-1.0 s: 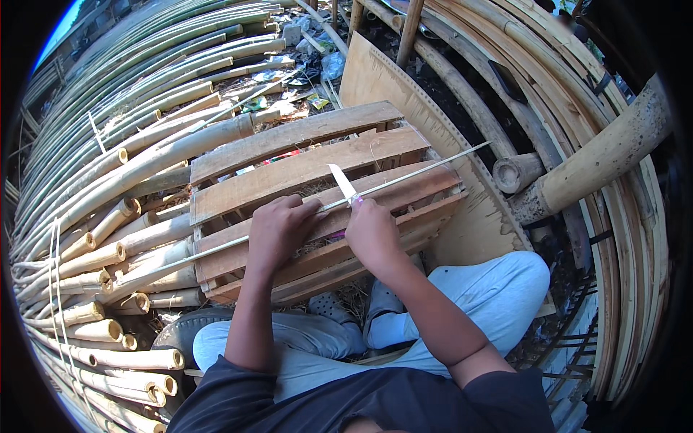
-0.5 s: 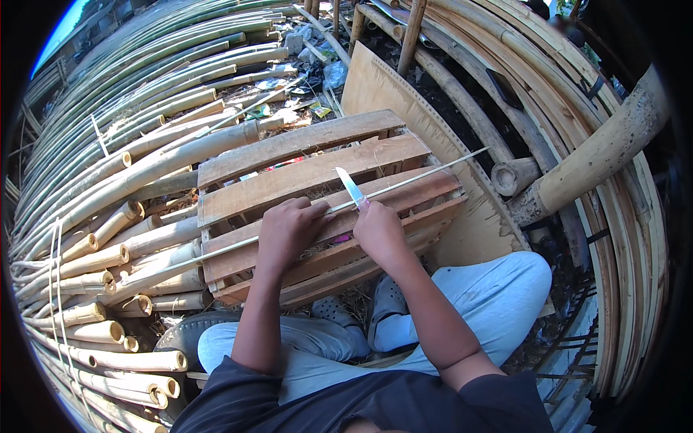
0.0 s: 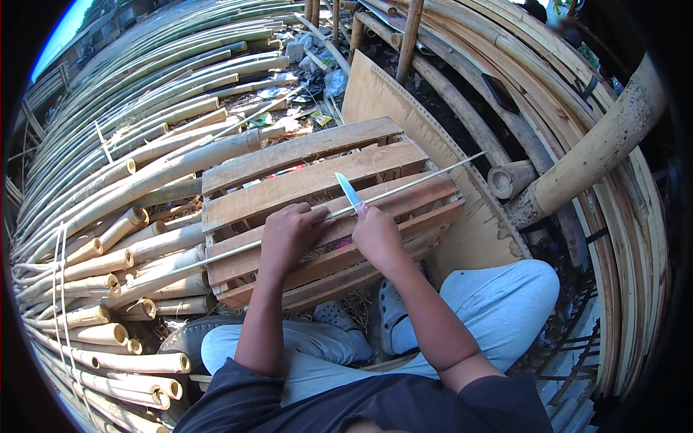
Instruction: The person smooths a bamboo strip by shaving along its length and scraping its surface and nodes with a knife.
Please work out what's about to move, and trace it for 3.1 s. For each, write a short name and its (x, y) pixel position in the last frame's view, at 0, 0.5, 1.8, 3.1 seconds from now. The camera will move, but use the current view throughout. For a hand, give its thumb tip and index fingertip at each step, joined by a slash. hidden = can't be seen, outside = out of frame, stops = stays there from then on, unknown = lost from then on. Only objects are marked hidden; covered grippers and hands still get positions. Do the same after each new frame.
long thin bamboo strip: (330, 215) (330, 213) (334, 203) (345, 206)
knife with pink-purple handle: (351, 194) (349, 195) (400, 161) (394, 172)
right hand: (360, 206)/(365, 221) (361, 201)/(369, 214) (413, 172)/(414, 169) (406, 183)/(406, 183)

